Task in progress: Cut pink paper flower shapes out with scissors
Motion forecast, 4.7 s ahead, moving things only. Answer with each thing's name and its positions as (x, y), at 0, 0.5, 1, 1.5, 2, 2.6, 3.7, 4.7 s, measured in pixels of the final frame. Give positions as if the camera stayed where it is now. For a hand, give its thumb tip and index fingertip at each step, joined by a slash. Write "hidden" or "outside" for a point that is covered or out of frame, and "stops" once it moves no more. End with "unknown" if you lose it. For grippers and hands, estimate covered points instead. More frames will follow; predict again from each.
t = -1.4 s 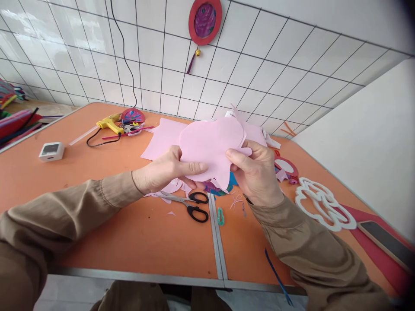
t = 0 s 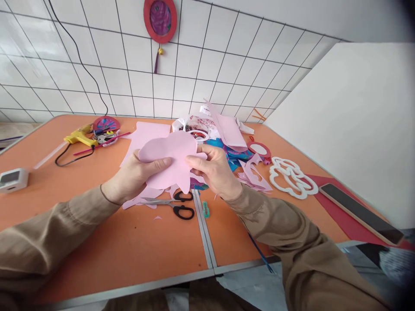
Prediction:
pink paper flower cutout: (171, 159) (172, 159) (156, 138) (151, 135) (150, 142) (151, 145) (155, 152) (158, 153)
black-handled scissors: (174, 203) (174, 203) (174, 203) (171, 211) (180, 183) (193, 159) (200, 163) (194, 165)
left hand: (177, 158)/(176, 152) (174, 159)/(174, 155) (155, 138)/(153, 135) (150, 133)/(149, 132) (147, 135)/(154, 131) (148, 141)/(154, 134) (155, 147)/(161, 139) (160, 147)/(157, 150)
right hand: (183, 157)/(190, 162) (181, 159)/(189, 162) (178, 172)/(183, 178) (183, 212)/(180, 207) (183, 198)/(172, 181) (202, 162)/(178, 155) (196, 177)/(186, 173) (192, 179)/(180, 175)

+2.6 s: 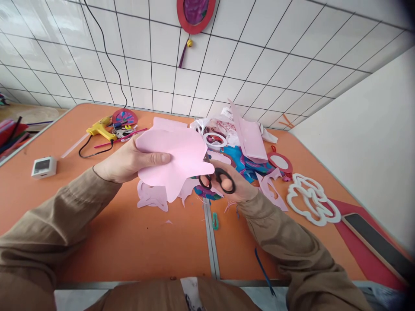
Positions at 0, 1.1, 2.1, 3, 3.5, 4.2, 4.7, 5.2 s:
pink paper flower cutout: (174, 160) (176, 166) (179, 166) (183, 164) (184, 163) (189, 174) stops
black-handled scissors: (213, 175) (219, 178) (212, 178) (215, 175) (217, 173) (221, 165) stops
left hand: (172, 158)/(177, 147) (178, 162)/(183, 151) (182, 162)/(178, 161) (186, 162)/(184, 158) (187, 161)/(186, 156) (193, 171)/(188, 177) (197, 174)/(190, 177) (181, 146)/(181, 172)
right hand: (225, 184)/(197, 167) (215, 196)/(204, 186) (210, 196)/(196, 186) (226, 197)/(203, 187) (229, 189)/(203, 180) (202, 175)/(202, 154) (202, 176)/(201, 157) (205, 175)/(203, 154)

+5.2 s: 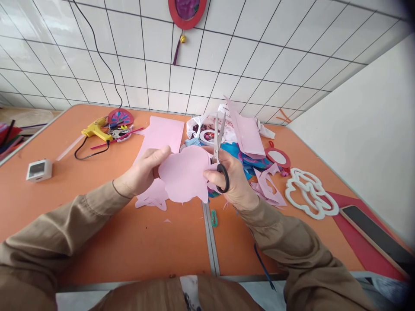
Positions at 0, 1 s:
pink paper flower cutout: (185, 174) (181, 192)
left hand: (175, 144)/(177, 171) (194, 182)/(189, 187)
right hand: (202, 173)/(199, 152) (211, 171)/(202, 160)

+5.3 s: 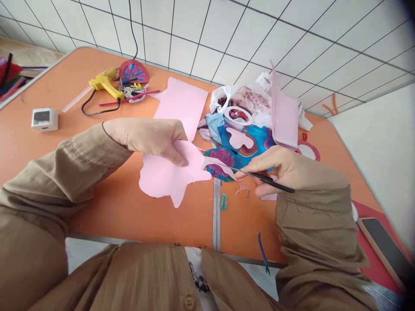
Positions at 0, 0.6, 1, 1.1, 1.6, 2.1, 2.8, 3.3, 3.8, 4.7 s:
pink paper flower cutout: (172, 173) (195, 169) (195, 173) (195, 173) (191, 165) stops
black-handled scissors: (254, 175) (243, 141) (242, 142) (236, 147) (229, 160) stops
left hand: (186, 168)/(180, 172) (216, 158)/(209, 160) (216, 162)/(208, 164) (214, 160)/(208, 164) (209, 154)/(208, 155) (208, 154)/(206, 155) (209, 152)/(206, 154) stops
right hand: (251, 197)/(237, 178) (243, 159)/(222, 149) (243, 160)/(220, 146) (238, 169)/(216, 154) (218, 176)/(212, 163) (214, 176)/(216, 168) (215, 172)/(218, 167) stops

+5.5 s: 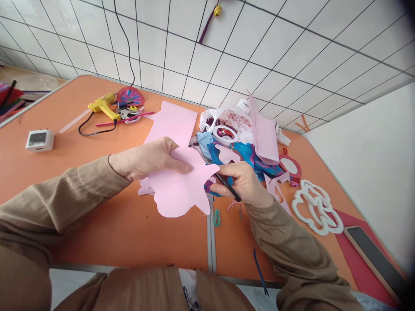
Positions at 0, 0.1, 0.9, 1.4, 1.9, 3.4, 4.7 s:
pink paper flower cutout: (180, 183) (180, 183) (183, 187) (189, 191) (190, 196) (190, 200) (189, 200)
black-handled scissors: (217, 175) (217, 175) (230, 157) (225, 162) hidden (221, 178) (220, 178)
left hand: (196, 172)/(198, 173) (197, 172)/(198, 174) (201, 177)/(198, 180) (208, 182)/(203, 183) (207, 185)/(201, 187) (213, 173)/(206, 187) (212, 174)/(207, 188)
right hand: (205, 186)/(207, 184) (206, 186)/(206, 182) (224, 173)/(209, 163) (208, 181)/(207, 155) unknown

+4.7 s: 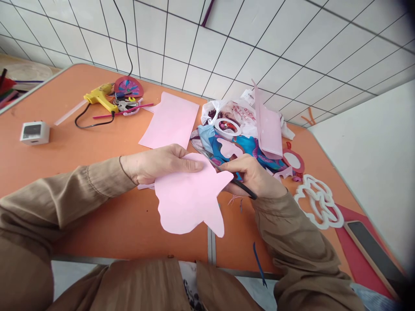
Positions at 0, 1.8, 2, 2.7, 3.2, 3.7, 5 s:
pink paper flower cutout: (189, 194) (187, 199) (186, 199) (186, 198) (192, 188) (193, 184) (195, 189)
black-handled scissors: (222, 172) (223, 176) (221, 177) (219, 174) (223, 156) (227, 153) (247, 149)
left hand: (214, 167)/(208, 182) (211, 174)/(203, 188) (209, 175)/(202, 187) (213, 174)/(202, 188) (216, 164)/(205, 179) stops
right hand: (213, 186)/(219, 187) (214, 188)/(210, 185) (211, 190)/(210, 186) (209, 188)/(209, 184) (217, 167)/(209, 164) (206, 171)/(207, 156) (242, 160)/(224, 151)

